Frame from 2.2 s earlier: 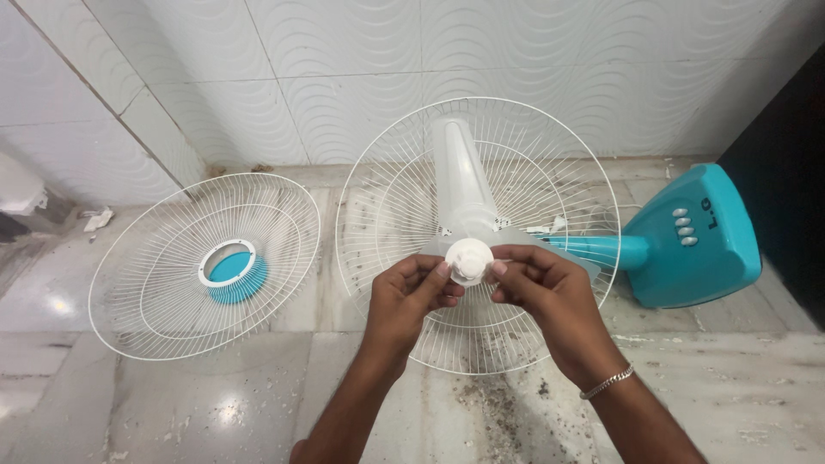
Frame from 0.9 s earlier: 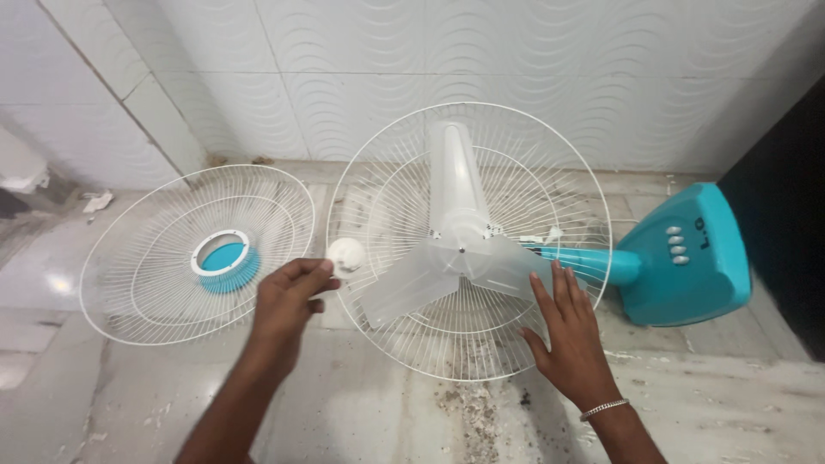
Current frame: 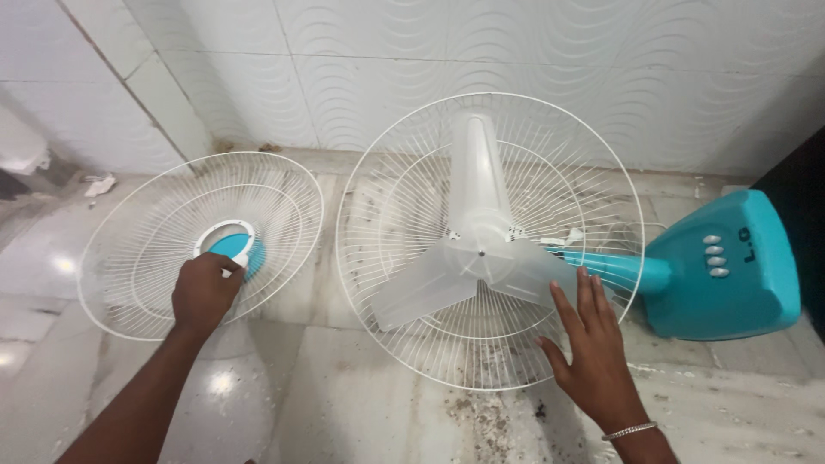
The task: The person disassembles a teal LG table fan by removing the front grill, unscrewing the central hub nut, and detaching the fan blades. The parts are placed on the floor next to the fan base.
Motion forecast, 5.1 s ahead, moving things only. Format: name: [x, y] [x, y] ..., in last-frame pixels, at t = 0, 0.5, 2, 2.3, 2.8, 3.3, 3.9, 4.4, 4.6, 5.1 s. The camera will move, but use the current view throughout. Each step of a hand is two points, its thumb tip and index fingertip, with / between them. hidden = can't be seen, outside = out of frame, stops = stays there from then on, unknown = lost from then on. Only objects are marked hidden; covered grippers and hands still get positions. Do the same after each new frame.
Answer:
left hand: [244, 272]/[237, 269] [237, 267]/[229, 259] [247, 255]/[231, 233] [246, 256]/[231, 234] [246, 254]/[232, 239] [262, 284]/[244, 257] [360, 232]/[339, 205] [419, 247]/[390, 207] [463, 271]/[413, 206] [467, 288]/[426, 237]
right hand: [536, 340]/[552, 281] [536, 338]/[554, 280] [539, 344]/[551, 284] [539, 344]/[552, 284] [536, 343]/[550, 283] [532, 344]/[546, 281] [536, 339]/[554, 280] [551, 320]/[586, 268] [558, 318]/[596, 269] [561, 314]/[586, 272]

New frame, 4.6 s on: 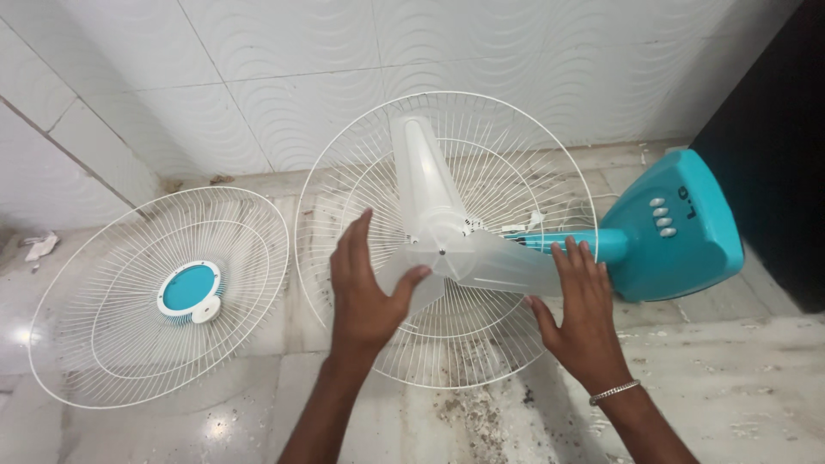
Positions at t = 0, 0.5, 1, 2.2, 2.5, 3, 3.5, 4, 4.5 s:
translucent three-blade fan propeller: [442, 249] [446, 248] [444, 248] [446, 250] [449, 250] [450, 250] [452, 252] [469, 221] [436, 208]
left hand: [427, 271]/[367, 215] [438, 286]/[390, 244] [432, 303]/[392, 241] [455, 292]/[414, 234] [450, 259]/[428, 243] [446, 255]/[429, 243] [447, 256]/[432, 235] [442, 288]/[413, 203] [420, 286]/[377, 217]
right hand: [530, 300]/[557, 246] [533, 295]/[549, 250] [543, 285]/[546, 263] [455, 256]/[477, 239] [455, 255]/[478, 245] [453, 255]/[478, 249] [459, 253]/[477, 265] [482, 221]/[504, 216] [563, 242]/[578, 208]

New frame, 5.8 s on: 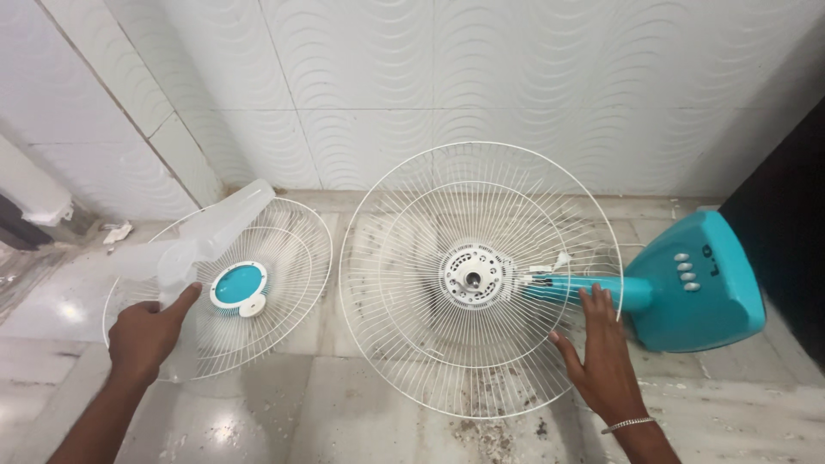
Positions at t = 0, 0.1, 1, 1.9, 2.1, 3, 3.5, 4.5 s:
translucent three-blade fan propeller: [181, 262] [178, 265] [201, 275] [210, 274] stops
left hand: [199, 293]/[169, 328] [200, 294]/[170, 330] [218, 306]/[181, 320] [337, 244]/[304, 225] [362, 254]/[329, 239] [398, 274]/[335, 254] [403, 275]/[340, 253] [482, 291]/[472, 260]
right hand: [551, 336]/[585, 288] [552, 336]/[585, 288] [554, 336]/[582, 293] [565, 331]/[586, 292] [571, 329]/[590, 292] [601, 327]/[627, 291] [601, 323]/[629, 288] [612, 312]/[645, 270]

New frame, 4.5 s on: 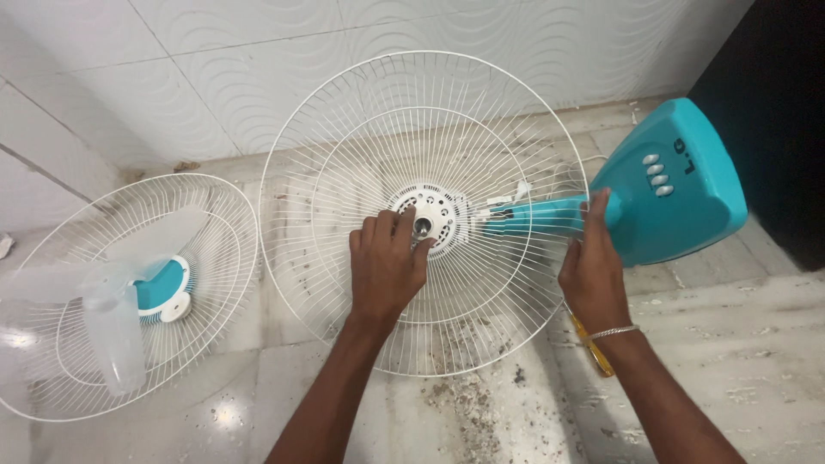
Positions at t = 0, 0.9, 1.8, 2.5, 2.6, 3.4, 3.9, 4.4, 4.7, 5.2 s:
left hand: [431, 241]/[413, 208] [433, 240]/[414, 216] [442, 235]/[411, 223] [409, 250]/[422, 202] [408, 247]/[420, 205] [427, 247]/[405, 212] [431, 243]/[402, 226] [431, 245]/[401, 212] [400, 232]/[397, 212] [398, 229]/[410, 202]
right hand: [573, 238]/[603, 186] [575, 239]/[586, 195] [554, 234]/[583, 187] stops

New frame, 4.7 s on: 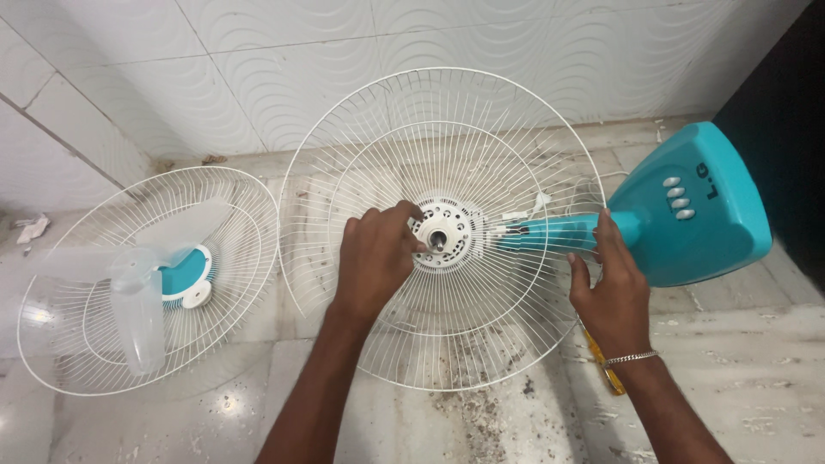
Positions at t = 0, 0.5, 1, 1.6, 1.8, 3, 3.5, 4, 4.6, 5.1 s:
left hand: [419, 241]/[417, 221] [417, 238]/[431, 212] [441, 259]/[446, 218] [452, 253]/[431, 220] [455, 247]/[427, 227] [420, 258]/[432, 216] [444, 261]/[433, 227] [459, 261]/[426, 224] [448, 257]/[438, 224] [459, 256]/[430, 226]

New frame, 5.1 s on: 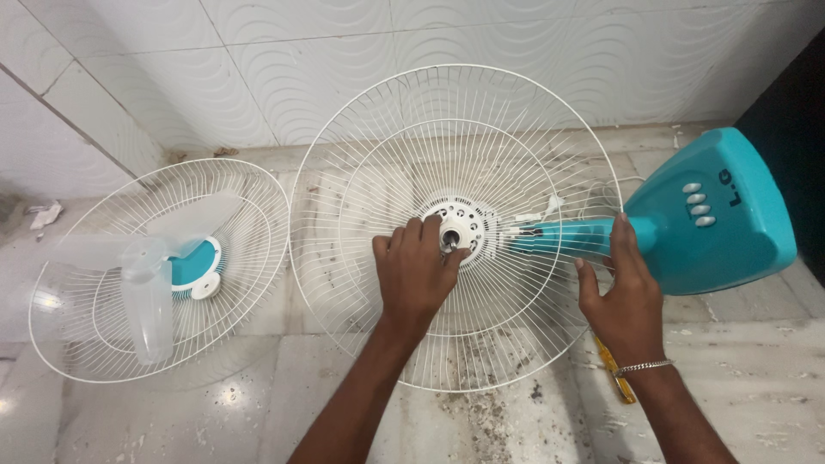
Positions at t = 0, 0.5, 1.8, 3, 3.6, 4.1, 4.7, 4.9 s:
left hand: [467, 255]/[438, 224] [450, 256]/[458, 224] [469, 249]/[445, 223] [451, 262]/[445, 226] [468, 252]/[435, 238] [466, 260]/[438, 244] [463, 249]/[436, 242] [452, 255]/[435, 237]

